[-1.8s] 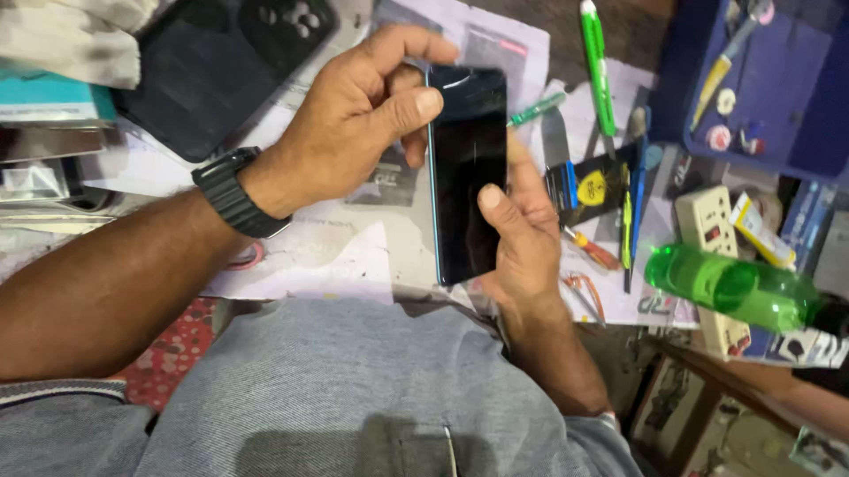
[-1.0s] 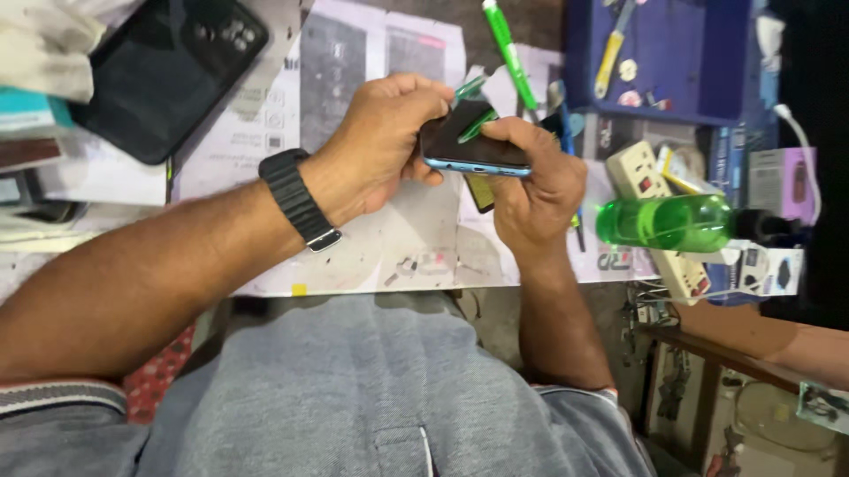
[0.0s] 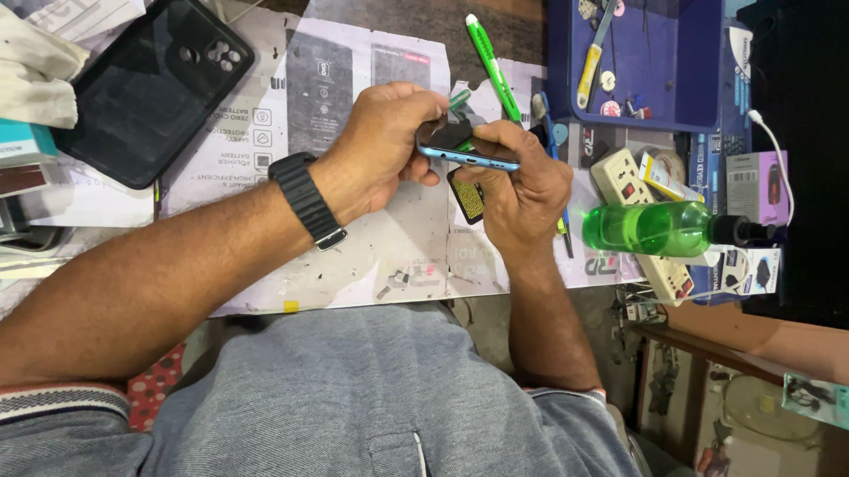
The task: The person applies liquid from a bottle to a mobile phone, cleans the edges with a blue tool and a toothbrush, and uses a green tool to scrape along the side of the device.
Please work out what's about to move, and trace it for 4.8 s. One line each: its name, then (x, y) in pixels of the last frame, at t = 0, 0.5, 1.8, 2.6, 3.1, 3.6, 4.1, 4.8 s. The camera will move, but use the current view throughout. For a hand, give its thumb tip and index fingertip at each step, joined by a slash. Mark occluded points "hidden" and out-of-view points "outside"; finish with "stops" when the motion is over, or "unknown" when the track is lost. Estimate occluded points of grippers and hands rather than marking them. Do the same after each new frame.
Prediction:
blue smartphone with black screen: (464, 139) (426, 112) (335, 131) (337, 124) (357, 133) (360, 144) stops
bright green pen-shaped cutter: (492, 69) (492, 69) (492, 69) (492, 69) (492, 69) (492, 69) (512, 108) (538, 160)
thin translucent green screwdriver: (459, 101) (459, 101) (459, 101) (422, 126) (490, 158) (481, 108) (470, 172) (470, 172)
small red and yellow screwdriver: hidden hidden (501, 214) hidden hidden hidden (528, 223) (528, 223)
left hand: (438, 102)/(443, 117) (414, 101)/(412, 48) (317, 100)/(318, 93) (326, 91)/(322, 100) (345, 114)/(344, 112) (353, 126)/(337, 119) (353, 125)/(338, 112) (350, 129)/(341, 112)
right hand: (472, 150)/(483, 130) (505, 160)/(529, 132) (503, 228)/(502, 202) (432, 137)/(417, 126) (502, 193)/(504, 165) (486, 131)/(500, 129) unknown

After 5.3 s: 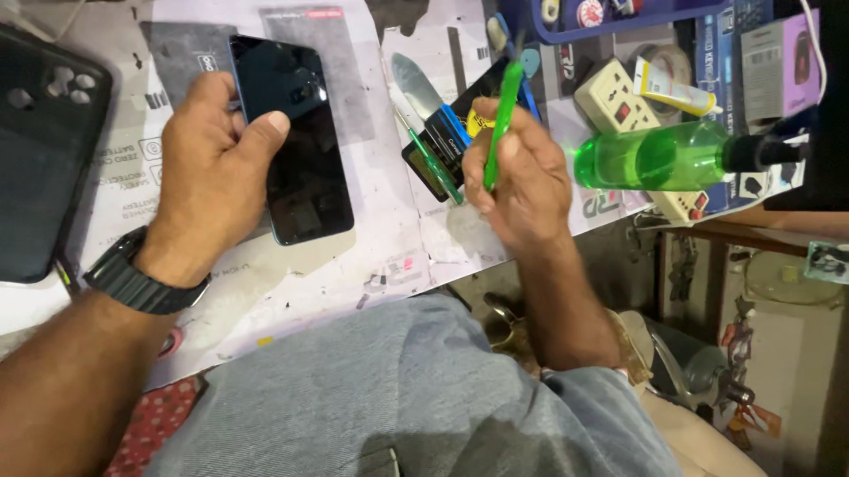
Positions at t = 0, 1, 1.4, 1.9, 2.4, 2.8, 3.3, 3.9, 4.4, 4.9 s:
blue smartphone with black screen: (293, 138) (286, 131) (285, 128) (296, 135) (302, 137) (312, 150) (313, 158) (315, 170) stops
green spray bottle: (659, 156) (659, 156) (659, 156) (659, 156) (659, 156) (704, 159) (434, 71) (386, 86) (370, 95) (370, 95)
blue toothbrush: (525, 86) (525, 86) (518, 67) (527, 70) (754, 197) (767, 191) (523, 37) (478, 40) (467, 205) (427, 202)
bright green pen-shaped cutter: (501, 122) (425, 132) (463, 163) stops
left hand: (276, 121)/(263, 102) (271, 112)/(254, 104) (271, 112)/(259, 94) (287, 129)/(230, 42) (292, 133)/(241, 49) (304, 149)/(246, 59) (303, 159)/(252, 78) (281, 142)/(284, 108) (310, 171)/(293, 117) (262, 119)/(290, 116)
right hand: (518, 140)/(486, 112) (426, 138)/(451, 113) (517, 93)/(529, 81) (534, 93)/(537, 77) (677, 134)/(796, 162) (677, 140)/(780, 131) (430, 80)/outside (417, 112)/outside (466, 213)/(475, 203) (414, 198)/(436, 178)

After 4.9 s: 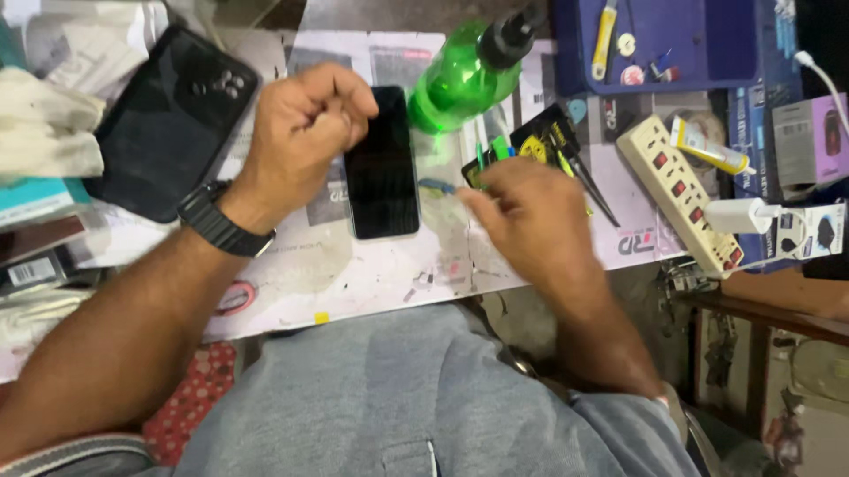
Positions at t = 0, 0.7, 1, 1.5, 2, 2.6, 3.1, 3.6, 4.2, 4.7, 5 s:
blue smartphone with black screen: (381, 163) (381, 163) (381, 163) (381, 163) (368, 157) (365, 143) (417, 141) (374, 147) (363, 132) (372, 154) (379, 182)
green spray bottle: (467, 76) (467, 76) (467, 76) (460, 65) (444, 72) (444, 72) (444, 72) (469, 43) (428, 205) (436, 208) (454, 267)
blue toothbrush: (475, 195) (465, 196) (478, 195) (425, 165) stops
left hand: (343, 115)/(366, 114) (360, 136)/(365, 102) (373, 157)/(381, 120) (365, 185)/(380, 139) (364, 194)/(333, 130) (350, 180)/(350, 145) (428, 186)/(455, 76) (384, 167)/(419, 105) (372, 146)/(395, 87) (370, 161)/(395, 100) (389, 172)/(405, 119)
right hand: (459, 197)/(481, 182) (462, 202)/(467, 192) (473, 206)/(484, 191) (423, 103)/outside (382, 235)/(415, 176) (403, 186)/(362, 166) (430, 147)/(425, 136) (451, 56)/outside (408, 247)/(456, 171) (455, 224)/(496, 99) (494, 255)/(483, 110)

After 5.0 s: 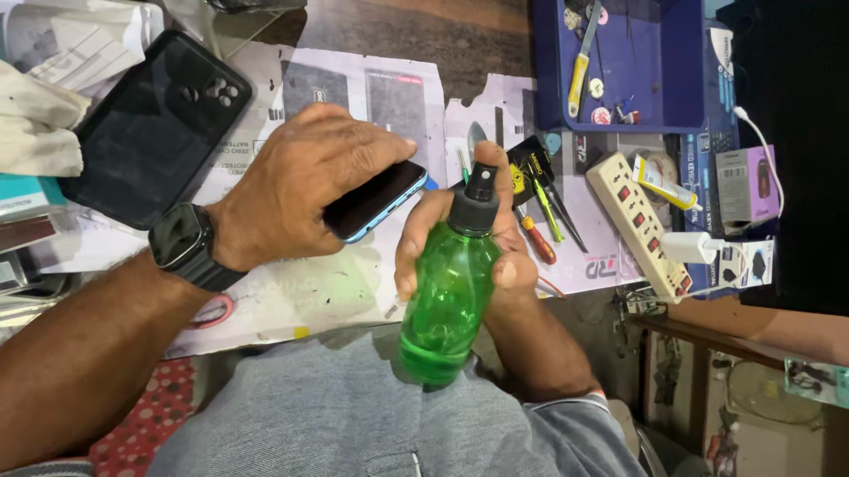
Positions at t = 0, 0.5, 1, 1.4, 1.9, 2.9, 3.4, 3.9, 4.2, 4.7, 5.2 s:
blue smartphone with black screen: (377, 200) (382, 174) (381, 174) (383, 176) (382, 178) (377, 184) (377, 185) (355, 150) (387, 210) (357, 215) (364, 229)
green spray bottle: (451, 289) (439, 244) (439, 243) (442, 242) (442, 236) (495, 186) (453, 83) (424, 98) stops
blue toothbrush: (430, 184) (430, 184) (430, 184) (430, 184) (430, 184) (430, 184) (430, 184) (430, 184) (467, 224) (517, 179) (517, 155)
left hand: (388, 191)/(410, 142) (373, 181)/(405, 131) (383, 176)/(407, 139) (371, 180)/(407, 135) (367, 183)/(405, 136) (371, 187)/(403, 142) (369, 187)/(402, 144) (359, 164)/(379, 116) (382, 214)/(414, 164) (370, 311)/(418, 219) (503, 73)/outside
right hand: (491, 279)/(486, 140) (408, 260)/(446, 182) (407, 251)/(443, 173) (409, 249)/(450, 177) (410, 245)/(443, 173) (474, 154)/(561, 86) (461, 86)/(556, 31) (437, 139)/(508, 79) (458, 237)/(478, 220) (503, 200)/(515, 159) (497, 177)/(504, 119)

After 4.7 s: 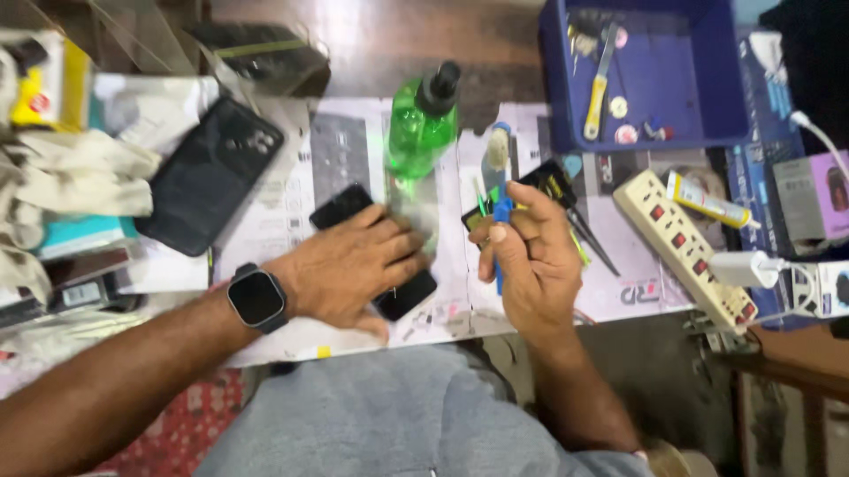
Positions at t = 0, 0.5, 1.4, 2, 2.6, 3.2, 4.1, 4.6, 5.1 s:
green spray bottle: (422, 126) (422, 126) (426, 144) (426, 150) (459, 94) (524, 71) (540, 64) (500, 66) hidden
blue toothbrush: (501, 209) (498, 189) (474, 192) (465, 188) (597, 213) (605, 112) (550, 105) (644, 176) (607, 238)
left hand: (387, 340)/(427, 253) (461, 119)/(453, 60) (448, 67)/(459, 83) (448, 73)/(452, 82) (475, 136)/(479, 59) (535, 20)/outside outside/(544, 45) (501, 101)/(500, 44) (466, 153)/(440, 145)
right hand: (499, 230)/(508, 191) (483, 208)/(490, 156) (456, 214)/(467, 160) (447, 211)/(458, 157) (576, 227)/(592, 175) (542, 99)/(567, 47) (500, 101)/(526, 58) (601, 169)/(625, 132) (597, 246)/(616, 208)

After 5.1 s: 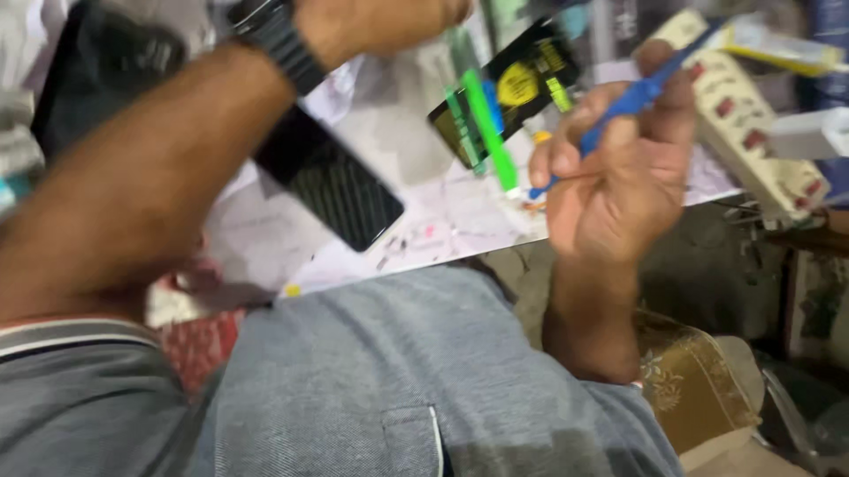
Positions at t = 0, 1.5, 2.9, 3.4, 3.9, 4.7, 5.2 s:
blue smartphone with black screen: (326, 176) (383, 168) (379, 160) (383, 162) (383, 155) (387, 158) (380, 150)
blue toothbrush: (634, 98) (508, 153) (432, 182) (428, 185) (428, 179) (413, 177) (408, 183)
left hand: (451, 27)/(420, 23) (389, 167)/(408, 99) (390, 155)/(397, 97) (392, 168)/(398, 101) (385, 158)/(395, 89) (384, 167)/(394, 92) (388, 158)/(389, 83)
right hand: (622, 124)/(650, 67) (499, 179)/(522, 112) (456, 206)/(437, 183) (458, 205)/(434, 178) (427, 200)/(423, 164) (419, 200)/(405, 173) (424, 208)/(401, 188)

